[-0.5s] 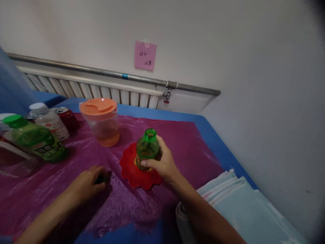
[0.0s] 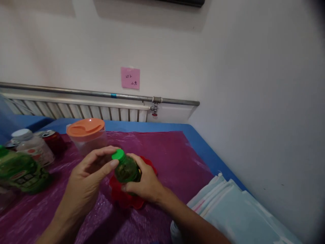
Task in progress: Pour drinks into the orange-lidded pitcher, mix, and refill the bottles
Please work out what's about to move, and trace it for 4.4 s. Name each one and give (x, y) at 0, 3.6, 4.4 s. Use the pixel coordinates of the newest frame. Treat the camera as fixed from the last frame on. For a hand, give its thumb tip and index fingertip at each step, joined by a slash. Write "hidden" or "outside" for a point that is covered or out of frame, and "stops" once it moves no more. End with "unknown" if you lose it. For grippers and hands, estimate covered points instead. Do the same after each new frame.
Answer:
green plastic bottle: (127, 170) (171, 128) (171, 128)
green bottle cap: (118, 155) (178, 115) (178, 115)
green plastic bottle: (21, 172) (29, 172) (118, 179)
green bottle cap: hidden outside (69, 181)
left hand: (118, 159)/(112, 150) (28, 166)/(8, 162) (80, 181)/(88, 167)
right hand: (120, 189)/(124, 154) (126, 165)/(124, 152) (126, 185)/(111, 168)

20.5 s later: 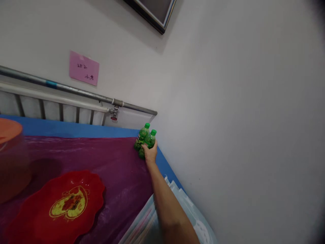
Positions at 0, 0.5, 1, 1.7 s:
green plastic bottle: (147, 145) (137, 146) stops
green bottle cap: (154, 132) (145, 133) stops
right hand: (143, 144)/(153, 138) (112, 165)/(119, 159) (49, 209)/(58, 189) outside

